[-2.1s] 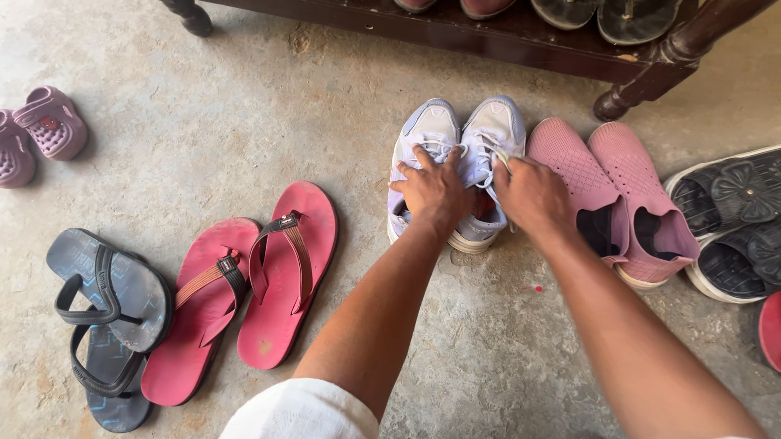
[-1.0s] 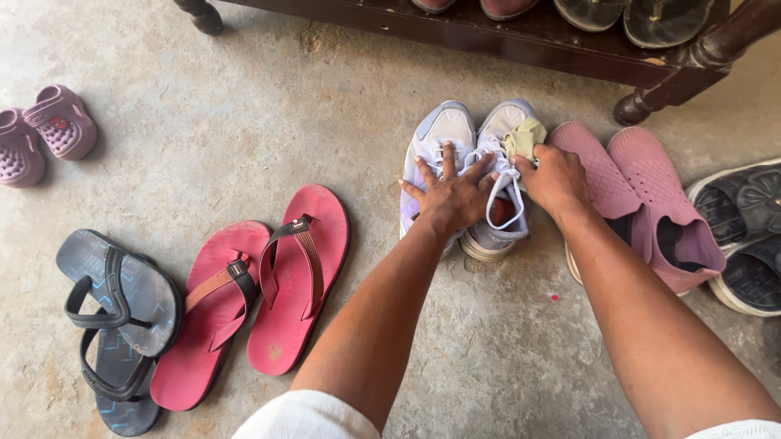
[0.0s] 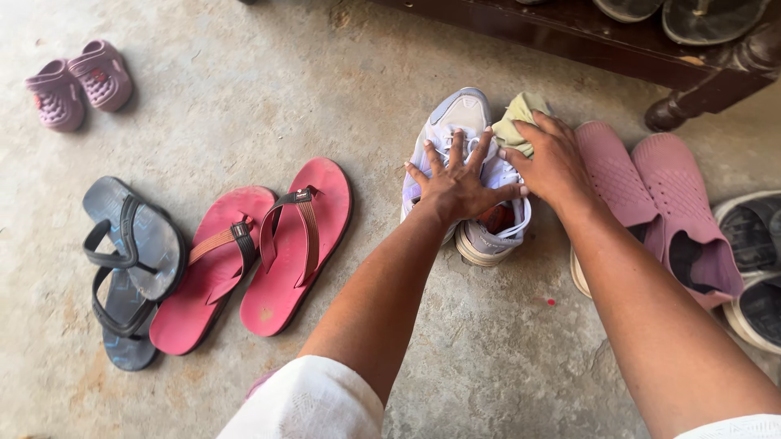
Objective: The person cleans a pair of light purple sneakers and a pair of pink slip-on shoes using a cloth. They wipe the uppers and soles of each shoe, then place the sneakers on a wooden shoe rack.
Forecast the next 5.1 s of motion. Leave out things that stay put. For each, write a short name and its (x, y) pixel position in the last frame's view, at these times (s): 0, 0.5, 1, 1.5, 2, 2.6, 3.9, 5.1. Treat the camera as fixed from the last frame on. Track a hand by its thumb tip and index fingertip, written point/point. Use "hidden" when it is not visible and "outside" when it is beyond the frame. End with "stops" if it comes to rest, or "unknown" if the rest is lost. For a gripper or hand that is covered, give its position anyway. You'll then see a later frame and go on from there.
pale yellow cloth: (520, 119) (546, 143) (476, 87) (436, 94) (429, 89) (516, 65) (511, 77) (439, 64)
light purple sneaker: (447, 149) (446, 147) (435, 151) (430, 161) (428, 170) (441, 148) stops
light purple sneaker: (498, 195) (509, 183) (502, 189) (504, 187) (499, 189) (509, 177) (502, 181) (510, 190)
left hand: (529, 194)/(489, 133) (522, 199)/(484, 137) (520, 199)/(487, 141) (525, 198)/(493, 143) (520, 205)/(458, 125) (519, 205)/(458, 124) (518, 201)/(460, 129) (510, 207)/(451, 127)
right hand: (505, 153)/(518, 121) (524, 179)/(527, 168) (491, 125)/(493, 107) (481, 123)/(463, 108) (475, 122)/(458, 100) (549, 106)/(534, 80) (545, 135)/(515, 106) (500, 104)/(480, 84)

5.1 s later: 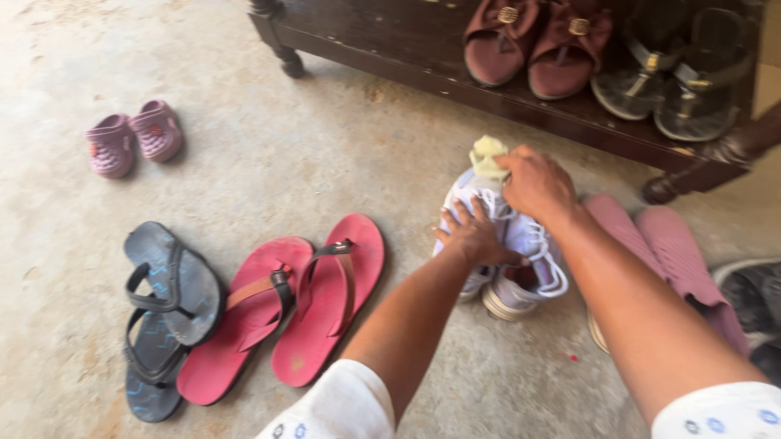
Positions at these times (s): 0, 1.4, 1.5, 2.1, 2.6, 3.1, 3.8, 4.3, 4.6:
pale yellow cloth: (489, 157) (566, 218) (568, 231) (510, 195) (626, 252) (672, 333) stops
light purple sneaker: (467, 213) (475, 215) (474, 216) (468, 216) (473, 224) (469, 225) (475, 224) (468, 231) (482, 233)
light purple sneaker: (527, 250) (529, 244) (530, 245) (526, 248) (531, 247) (531, 247) (536, 239) (491, 299) (501, 307)
left hand: (528, 265)/(471, 195) (525, 266)/(468, 197) (525, 266)/(474, 198) (522, 265)/(474, 199) (512, 233)/(485, 200) (482, 231)/(477, 203) (463, 224)/(456, 205) (463, 239)/(466, 204) (461, 251)/(462, 215)
right hand: (515, 179)/(496, 162) (577, 245)/(566, 222) (579, 249)/(569, 226) (535, 221)/(511, 207) (645, 262)/(615, 243) (590, 243)/(590, 227) (493, 261)/(510, 228) (551, 251)/(513, 213) (541, 245)/(536, 227)

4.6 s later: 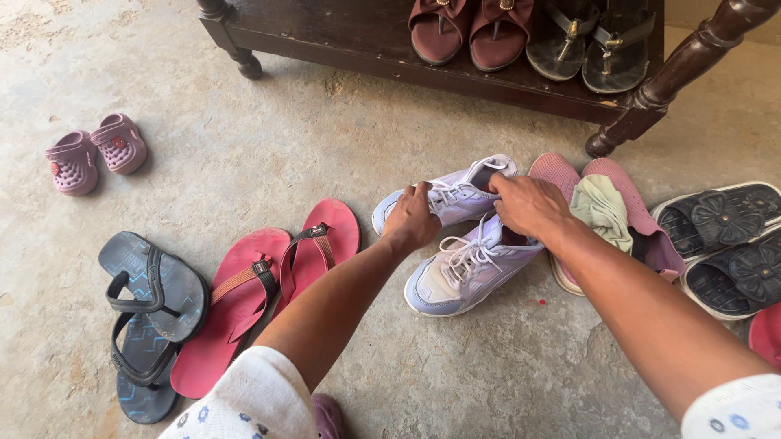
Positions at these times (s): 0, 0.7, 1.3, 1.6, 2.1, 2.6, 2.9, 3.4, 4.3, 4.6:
light purple sneaker: (447, 200) (452, 188) (437, 199) (440, 197) (438, 195) (378, 166) (291, 137) (106, 36) outside outside
light purple sneaker: (471, 266) (471, 240) (484, 230) (487, 226) (487, 212) (437, 171) (360, 129) (195, 18) outside outside
left hand: (430, 218)/(427, 186) (437, 236)/(420, 204) (442, 261)/(398, 201) (444, 255)/(391, 203) (444, 245)/(395, 218) (389, 218)/(348, 206) (312, 192)/(275, 185) (153, 115)/(108, 103) outside outside
right hand: (499, 202)/(494, 188) (515, 224)/(496, 208) (474, 239)/(530, 229) (469, 238)/(517, 235) (478, 220)/(500, 224) (435, 185)/(470, 177) (359, 146)/(399, 129) (193, 41)/(258, 12) outside outside

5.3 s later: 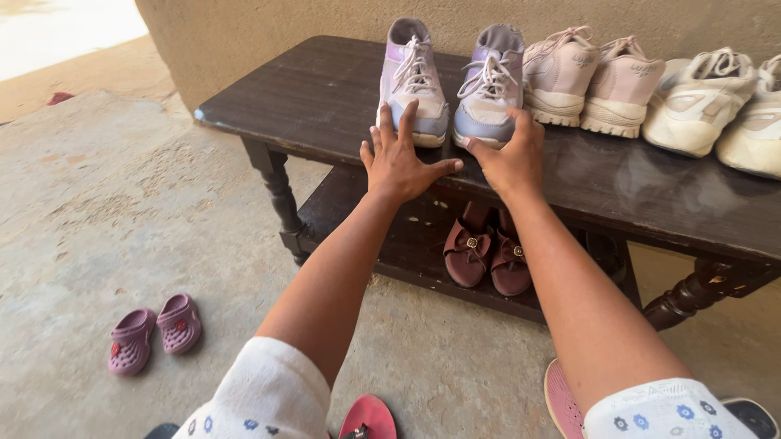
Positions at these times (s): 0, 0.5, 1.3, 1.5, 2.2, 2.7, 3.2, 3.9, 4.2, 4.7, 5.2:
light purple sneaker: (412, 85) (438, 93) (452, 78) (447, 73) (440, 64) (444, 56) (447, 55) (449, 48) (445, 48) (450, 56) (450, 56)
light purple sneaker: (491, 88) (509, 94) (508, 80) (500, 77) (493, 68) (497, 60) (499, 58) (501, 53) (495, 54) (510, 56) (510, 56)
left hand: (462, 169)/(411, 101) (445, 147)/(408, 116) (439, 136)/(424, 105) (440, 129)/(425, 100) (445, 127)/(431, 101) (449, 119)/(436, 93) (459, 126)/(439, 81) (448, 112)/(433, 82) (446, 114)/(428, 87) (515, 99)/(509, 68) (582, 98)/(590, 74)
right hand: (469, 142)/(510, 112) (459, 156)/(480, 119) (459, 137)/(476, 102) (464, 137)/(478, 102) (478, 132)/(487, 100) (481, 126)/(491, 95) (480, 122)/(495, 88) (482, 123)/(488, 92) (478, 125)/(483, 96) (515, 102)/(524, 78) (617, 117)/(630, 93)

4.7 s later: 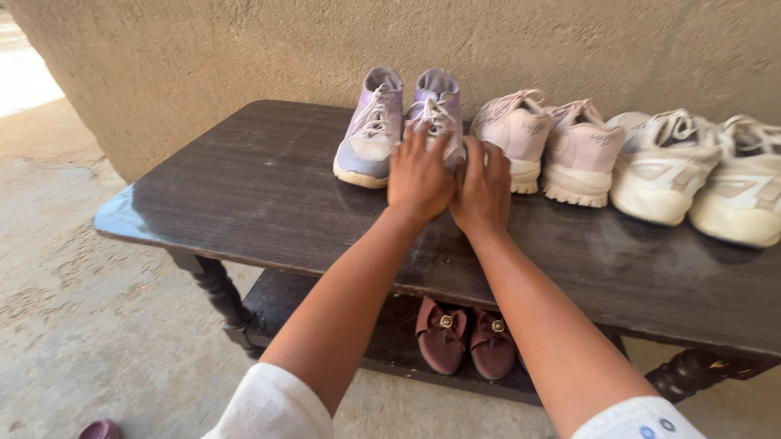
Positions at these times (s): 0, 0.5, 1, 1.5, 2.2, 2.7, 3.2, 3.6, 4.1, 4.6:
pale pink chunky sneaker: (512, 137) (505, 137) (526, 129) (545, 183) (492, 167) (578, 261) (545, 238) (523, 209) (499, 151) (488, 135)
pale pink chunky sneaker: (582, 152) (570, 149) (606, 128) (693, 118) (576, 259) (642, 210) (643, 222) (610, 201) (563, 162) (551, 142)
left hand: (458, 162)/(447, 129) (527, 154)/(531, 129) (534, 176)/(535, 161) (513, 191)/(532, 180) (576, 180)/(546, 173) (551, 143)/(569, 146) (618, 230)/(561, 137) (547, 240)/(544, 134) (511, 222)/(506, 153) (523, 203)/(504, 141)
right hand: (459, 165)/(465, 140) (564, 171)/(573, 145) (558, 196)/(565, 172) (553, 234)/(560, 221) (616, 195)/(609, 194) (729, 197)/(732, 185) (629, 234)/(671, 210) (584, 243)/(630, 192) (528, 244)/(576, 166) (525, 212)/(552, 156)

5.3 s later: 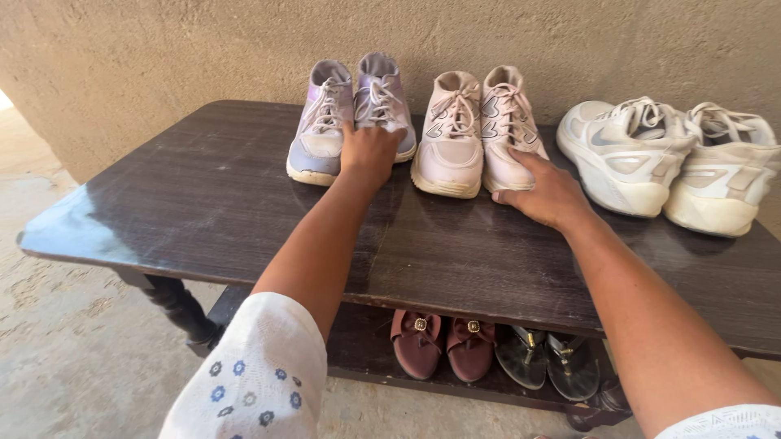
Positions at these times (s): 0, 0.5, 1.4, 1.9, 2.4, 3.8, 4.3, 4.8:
light purple sneaker: (321, 124) (321, 124) (321, 124) (304, 116) (334, 112) (354, 116) stops
light purple sneaker: (383, 105) (383, 124) (401, 130) (396, 121) (394, 117) (412, 118) stops
pale pink chunky sneaker: (449, 134) (449, 134) (469, 140) (476, 135) stops
pale pink chunky sneaker: (510, 129) (513, 134) (541, 130) stops
white and cream sneaker: (622, 155) (622, 155) (622, 155) (622, 155) (622, 155) (623, 148) (620, 175) (725, 140)
white and cream sneaker: (722, 169) (722, 169) (722, 169) (722, 169) (722, 169) (693, 162) (752, 220) (717, 211)
left hand: (385, 152)/(402, 137) (373, 183)/(400, 156) (383, 186)/(416, 166) (332, 178)/(335, 125) (354, 180)/(356, 129) (620, 179)/(626, 118) (642, 125)/(640, 116) (639, 155)/(649, 142)
right hand: (492, 201)/(511, 149) (502, 198)/(527, 154) (448, 208)/(445, 174) (392, 190)/(389, 150) (396, 185)/(387, 150) (713, 178)/(701, 137) (715, 146)/(712, 118) outside

